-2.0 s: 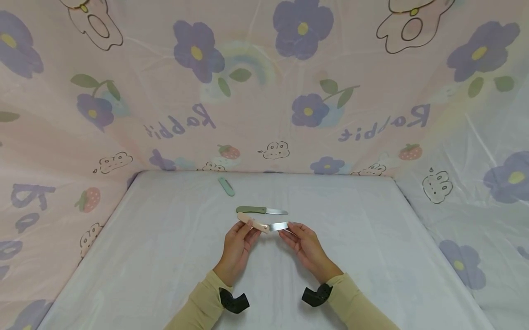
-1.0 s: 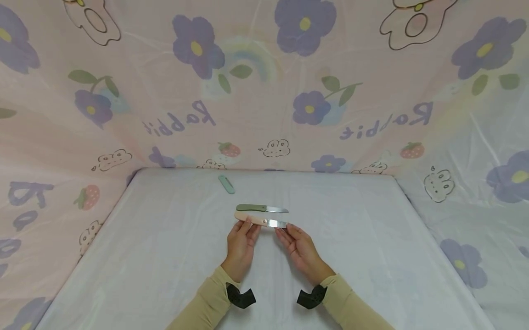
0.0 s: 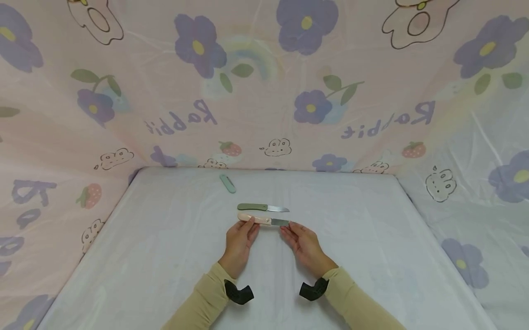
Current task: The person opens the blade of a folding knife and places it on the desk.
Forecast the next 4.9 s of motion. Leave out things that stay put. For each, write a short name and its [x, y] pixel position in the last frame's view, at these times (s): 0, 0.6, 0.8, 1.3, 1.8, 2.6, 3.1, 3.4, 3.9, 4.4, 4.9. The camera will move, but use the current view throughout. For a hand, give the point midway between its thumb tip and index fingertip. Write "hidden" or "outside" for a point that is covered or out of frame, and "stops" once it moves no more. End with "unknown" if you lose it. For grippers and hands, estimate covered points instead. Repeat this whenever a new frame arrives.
peach-handled folding knife: [264, 220] [260, 221] [259, 218] [260, 216] [259, 219] [260, 220] [253, 215] stops
left hand: [254, 219] [250, 221] [249, 220] [250, 219] [250, 219] [250, 219] [246, 217] [227, 202] [216, 188] [220, 184] [225, 185]
right hand: [292, 224] [290, 219] [289, 219] [288, 218] [288, 218] [293, 217] [292, 218] [292, 207] [277, 184] [255, 176] [240, 179]

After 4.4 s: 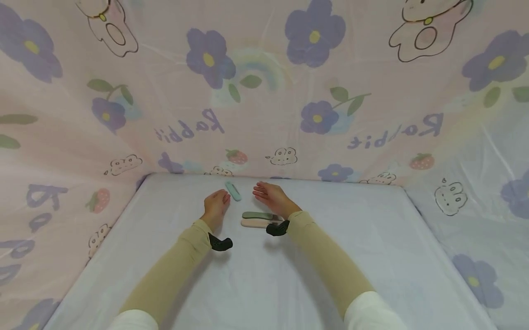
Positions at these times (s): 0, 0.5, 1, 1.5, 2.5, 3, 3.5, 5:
mint-handled folding knife: [233, 191] [233, 191] [233, 189] [236, 191] [250, 196] [268, 211] [274, 237] [271, 254]
left hand: [226, 191] [231, 192] [231, 193] [232, 193] [247, 196] [267, 213] [272, 240] [269, 256]
right hand: [261, 184] [246, 186] [240, 188] [241, 192] [253, 198] [273, 218] [277, 244] [275, 262]

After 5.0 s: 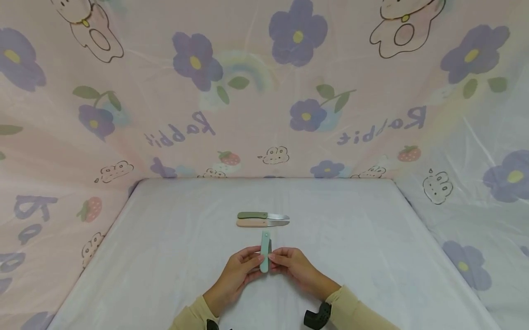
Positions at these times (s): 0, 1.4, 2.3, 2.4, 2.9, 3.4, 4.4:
left hand: [265, 254] [268, 257] [266, 263] [266, 264] [265, 264] stops
right hand: [271, 260] [274, 257] [276, 263] [276, 263] [277, 263] [279, 263] [284, 267]

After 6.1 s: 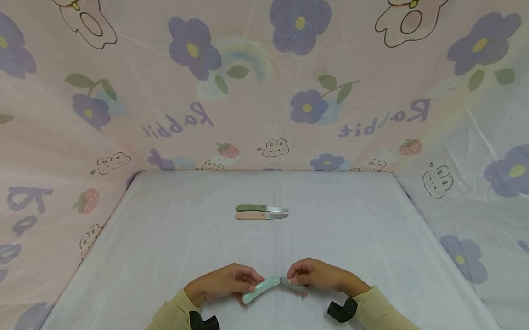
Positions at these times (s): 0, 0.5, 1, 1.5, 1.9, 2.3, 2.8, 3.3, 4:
mint-handled folding knife: [271, 283] [271, 298] [272, 311] [270, 281] [267, 266] [265, 251] [265, 234] [264, 227] [263, 225]
left hand: [261, 289] [260, 304] [260, 314] [256, 281] [247, 266] [241, 252] [240, 234] [240, 226] [241, 225]
right hand: [292, 285] [293, 297] [292, 307] [291, 282] [295, 269] [297, 254] [295, 239] [293, 232] [291, 229]

